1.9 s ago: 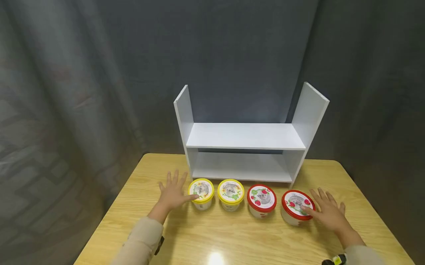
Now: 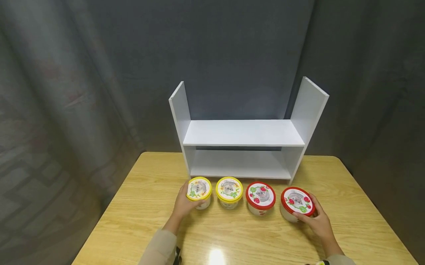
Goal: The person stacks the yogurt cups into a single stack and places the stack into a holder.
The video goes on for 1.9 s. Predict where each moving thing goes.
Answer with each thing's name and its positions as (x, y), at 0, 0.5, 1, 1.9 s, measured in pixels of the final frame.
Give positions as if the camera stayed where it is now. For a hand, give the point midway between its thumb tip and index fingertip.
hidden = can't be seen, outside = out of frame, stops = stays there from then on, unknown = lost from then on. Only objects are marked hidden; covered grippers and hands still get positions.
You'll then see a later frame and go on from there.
yellow-lidded yogurt cup: (199, 192) (200, 186) (209, 182) (242, 181)
left hand: (198, 192) (199, 186) (207, 182) (241, 179)

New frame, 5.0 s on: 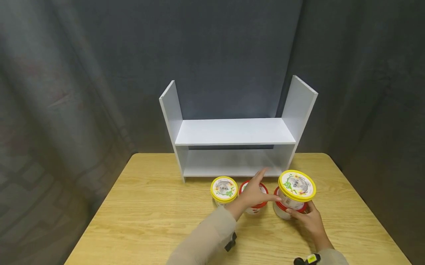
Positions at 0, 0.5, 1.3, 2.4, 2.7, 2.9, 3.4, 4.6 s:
yellow-lidded yogurt cup: (224, 191) (224, 191) (224, 191) (225, 192) (225, 191) (225, 188) (230, 180) (281, 170)
left hand: (278, 183) (248, 182) (222, 186) (224, 191) (223, 189) (223, 186) (229, 178) (279, 164)

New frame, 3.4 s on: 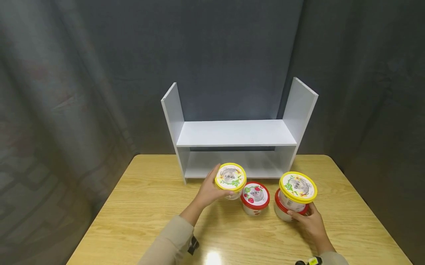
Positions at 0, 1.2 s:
yellow-lidded yogurt cup: (230, 180) (280, 170)
left hand: (229, 179) (280, 165)

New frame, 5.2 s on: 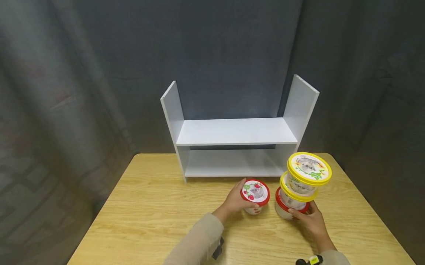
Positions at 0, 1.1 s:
red-lidded strawberry yogurt cup: (255, 196) (259, 169)
left hand: (255, 193) (257, 163)

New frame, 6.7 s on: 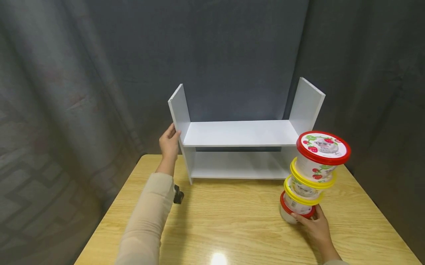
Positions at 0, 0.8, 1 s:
left hand: (178, 126) (187, 132) (192, 136)

